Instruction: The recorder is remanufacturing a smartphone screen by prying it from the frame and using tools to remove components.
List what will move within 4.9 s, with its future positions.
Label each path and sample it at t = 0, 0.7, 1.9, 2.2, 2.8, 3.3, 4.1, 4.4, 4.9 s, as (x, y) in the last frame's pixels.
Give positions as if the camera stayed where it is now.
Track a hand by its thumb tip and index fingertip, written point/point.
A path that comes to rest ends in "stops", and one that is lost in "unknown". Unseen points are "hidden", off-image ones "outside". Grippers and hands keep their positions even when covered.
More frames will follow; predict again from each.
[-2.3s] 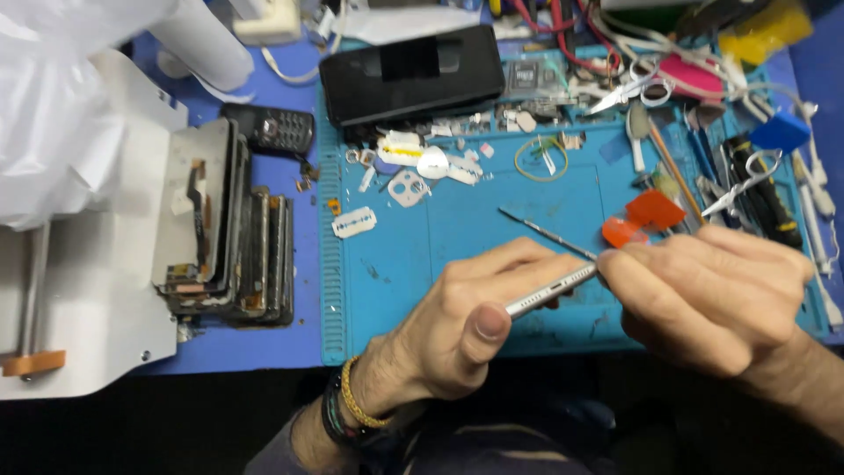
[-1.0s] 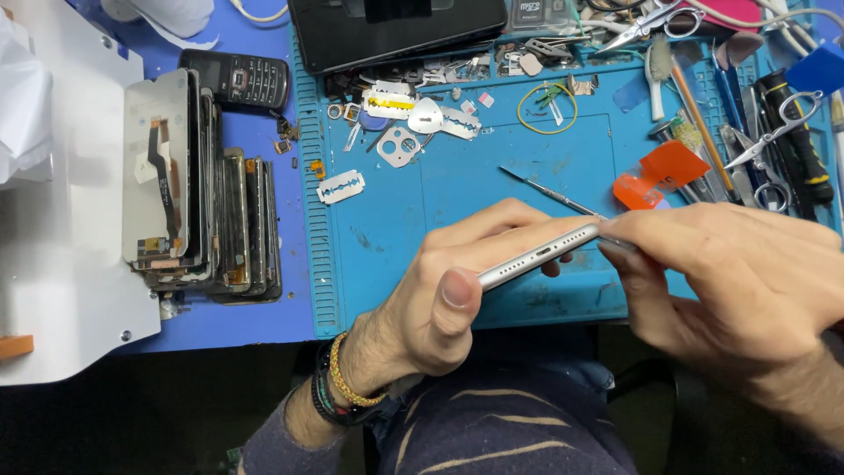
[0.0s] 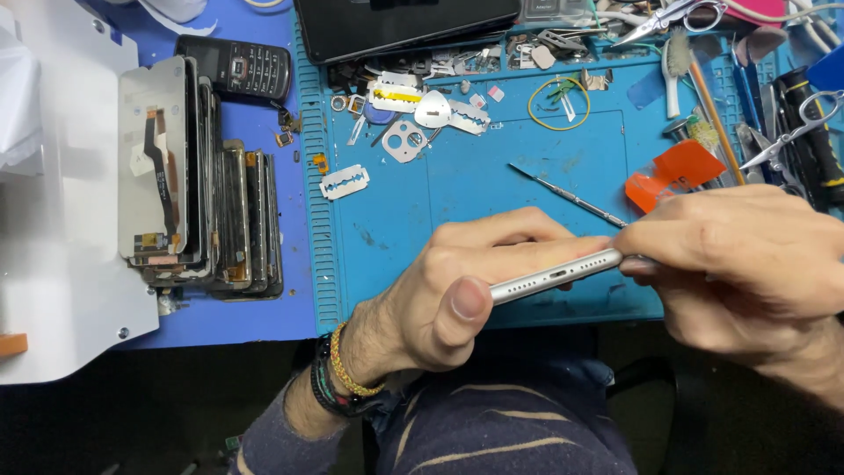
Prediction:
silver smartphone with black screen: (557, 274) (568, 255) (613, 260) (623, 253) (614, 227) (632, 233) (620, 236) (627, 230) (625, 229)
thin flexible metal pry strip: (637, 260) (628, 249) hidden hidden (640, 241) (648, 242) (619, 245) (641, 234) (636, 242)
left hand: (470, 286)/(597, 245) (494, 277)/(598, 242) (580, 283)/(622, 265) (595, 267)/(633, 260) (594, 218)/(580, 253) (611, 231)/(598, 261) (601, 217)/(586, 259) (602, 206)/(594, 256) (600, 207)/(615, 243)
right hand: (624, 246)/(625, 241) (673, 276)/(638, 229) (657, 286)/(622, 256) (665, 292)/(630, 252) (669, 223)/(650, 214) (634, 230)/(664, 221) (631, 231)/(641, 199) (663, 231)/(644, 185) (675, 209)/(655, 195)

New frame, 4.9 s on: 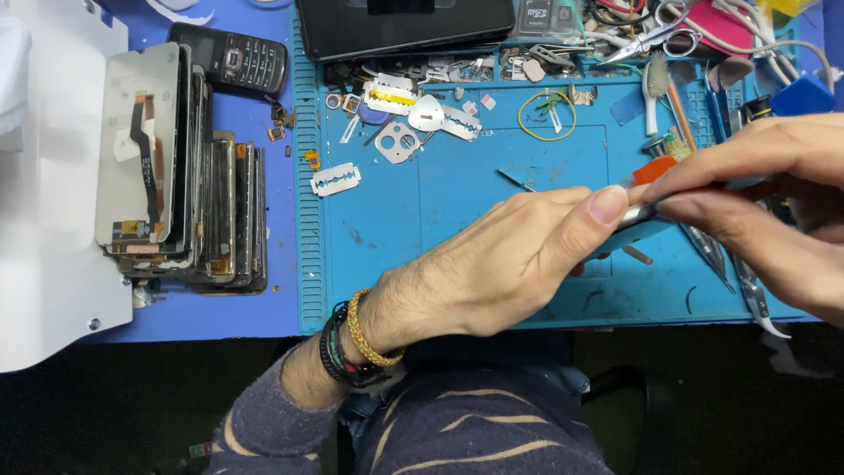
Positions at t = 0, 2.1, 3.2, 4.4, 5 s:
silver smartphone with black screen: (633, 215) (531, 249) (526, 243) (545, 240) (547, 246)
metal scalpel: (524, 186) (658, 285) (651, 297) (664, 303) (659, 295)
thin flexible metal pry strip: (637, 232) (584, 252) (615, 229) (630, 240) (415, 162)
left hand: (616, 188)/(618, 232) (445, 261)/(569, 245) (444, 249)/(577, 246) (479, 237)/(585, 259) (470, 226)/(587, 246)
right hand: (676, 201)/(657, 186) (760, 291)/(702, 274) (749, 317)/(689, 293) (728, 344)/(695, 315) (727, 309)/(688, 295)

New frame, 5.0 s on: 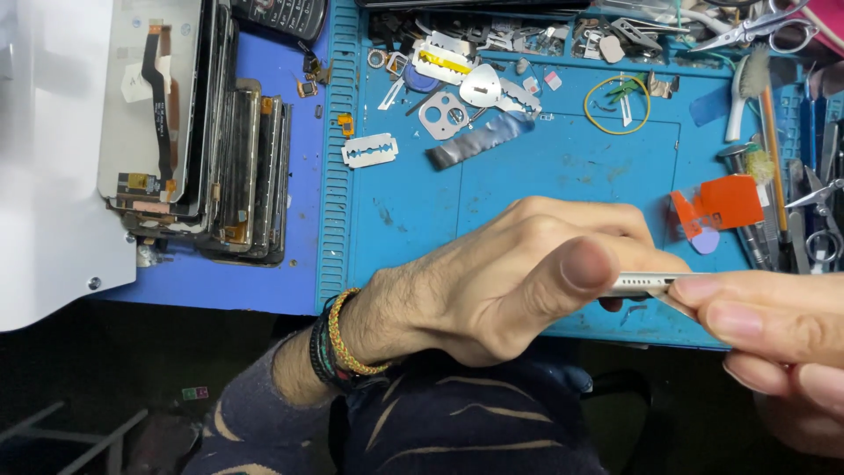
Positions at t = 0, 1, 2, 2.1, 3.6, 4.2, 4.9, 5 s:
silver smartphone with black screen: (642, 284) (616, 284) (605, 315) (602, 309) (600, 282) (604, 281) (605, 285) (605, 268)
metal scalpel: (694, 315) (691, 283) (671, 309) (662, 302) (681, 345) (710, 354) (709, 358) (703, 345)
left hand: (570, 258)/(672, 279) (549, 275)/(602, 272) (551, 313)/(593, 290) (571, 309)/(561, 273) (664, 334)/(543, 286) (657, 327)/(550, 297) (650, 305)/(634, 308) (657, 302)/(625, 295)
right hand: (763, 341)/(721, 317) (799, 317)/(720, 282) (801, 347)/(722, 313) (775, 342)/(708, 301) (742, 380)/(680, 311) (768, 381)/(703, 314) (771, 390)/(699, 321) (755, 378)/(699, 315)

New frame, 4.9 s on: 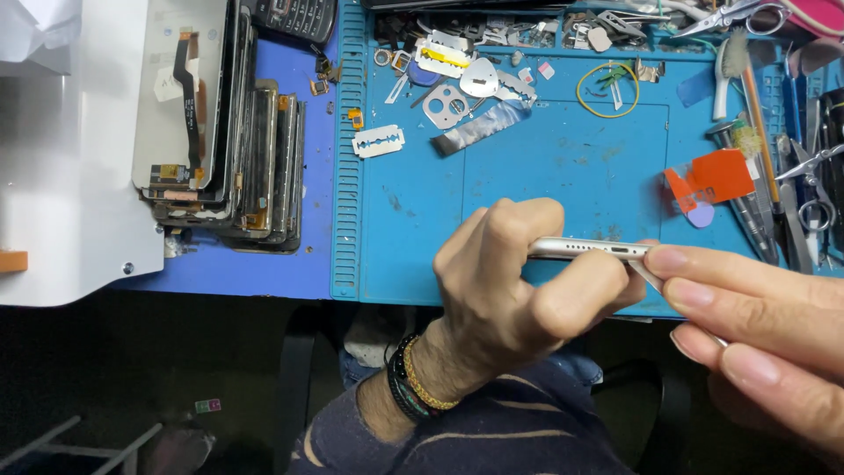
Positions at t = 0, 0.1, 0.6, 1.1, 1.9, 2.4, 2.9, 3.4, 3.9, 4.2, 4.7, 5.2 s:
silver smartphone with black screen: (591, 248) (589, 232) (608, 245) (604, 254) (589, 266) (590, 258) (579, 237) (581, 235) (574, 217) (556, 223) (555, 223) (558, 234)
metal scalpel: (699, 326) (692, 314) (691, 304) (724, 329) (706, 341) (715, 341) (733, 329) (732, 314) (714, 259) (703, 239) (696, 247) (675, 274)
left hand: (635, 267)/(616, 260) (641, 263)/(607, 249) (640, 258)/(601, 255) (651, 266)/(599, 258) (624, 240)/(629, 276) (649, 253)/(621, 269) (628, 242)/(581, 242) (640, 262)/(601, 248) (614, 233)/(621, 228) (630, 233)/(610, 231) (625, 240)/(604, 233) (598, 224)/(608, 229)
right hand: (759, 351)/(686, 291) (744, 341)/(687, 286) (754, 356)/(707, 294) (780, 353)/(716, 285) (758, 366)/(685, 301) (770, 365)/(698, 304) (796, 349)/(721, 295) (784, 336)/(706, 286) (754, 273)/(701, 231) (721, 235)/(699, 223) (745, 245)/(707, 217) (737, 298)/(671, 264)

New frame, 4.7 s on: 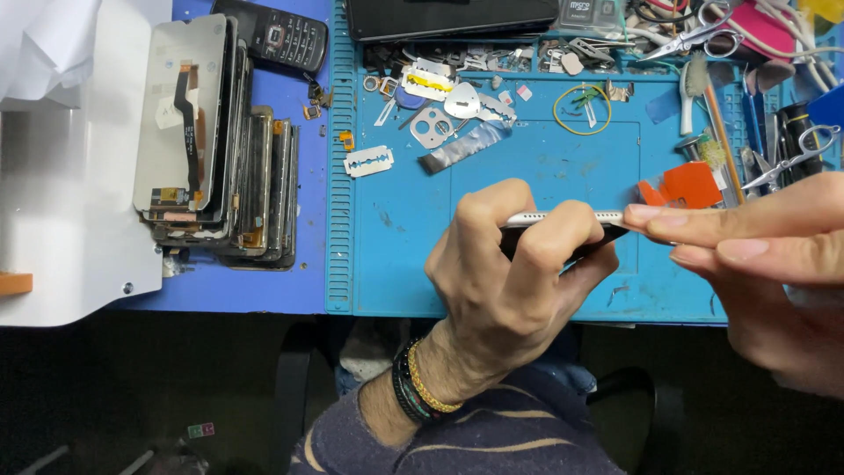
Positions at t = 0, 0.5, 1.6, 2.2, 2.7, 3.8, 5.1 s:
silver smartphone with black screen: (541, 220) (544, 230) (543, 229) (549, 231) (552, 232) (564, 231) (546, 235)
metal scalpel: (678, 244) (660, 271) (696, 293) (694, 284) (692, 270) (670, 298) (666, 288)
left hand: (607, 236)/(584, 225) (581, 221)/(586, 221) (600, 232)/(593, 222) (597, 234)/(588, 227) (586, 231)/(591, 226) (595, 236)/(605, 229) (621, 239)/(594, 233)
right hand: (723, 240)/(687, 216) (719, 291)/(656, 262) (745, 300)/(679, 268) (745, 294)/(672, 261) (741, 298)/(677, 255) (669, 313)/(674, 305) (675, 312)/(698, 281)

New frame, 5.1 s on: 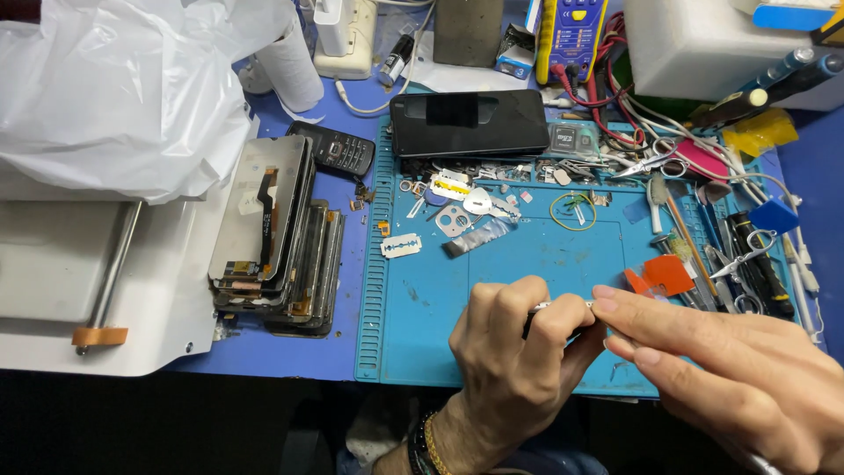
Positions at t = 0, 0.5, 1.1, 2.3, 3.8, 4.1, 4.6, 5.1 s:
silver smartphone with black screen: (541, 307) (539, 305) (539, 300) (572, 317) (581, 282) (582, 282) (579, 278) (601, 277)
metal scalpel: (636, 346) (638, 337) (635, 332) (670, 321) (657, 223) (659, 220) (653, 194) (643, 184)
left hand: (601, 311)/(576, 304) (601, 307)/(576, 302) (602, 306)/(577, 301) (594, 301)/(574, 293) (601, 273)/(553, 187) (607, 275)/(570, 189) (614, 288)/(585, 227) (652, 295)/(617, 238)
right hand: (648, 368)/(654, 336) (643, 358)/(649, 329) (649, 358)/(624, 322) (692, 330)/(640, 303) (633, 233)/(616, 256) (633, 230)/(623, 253) (641, 214)/(645, 205) (635, 208)/(637, 209)

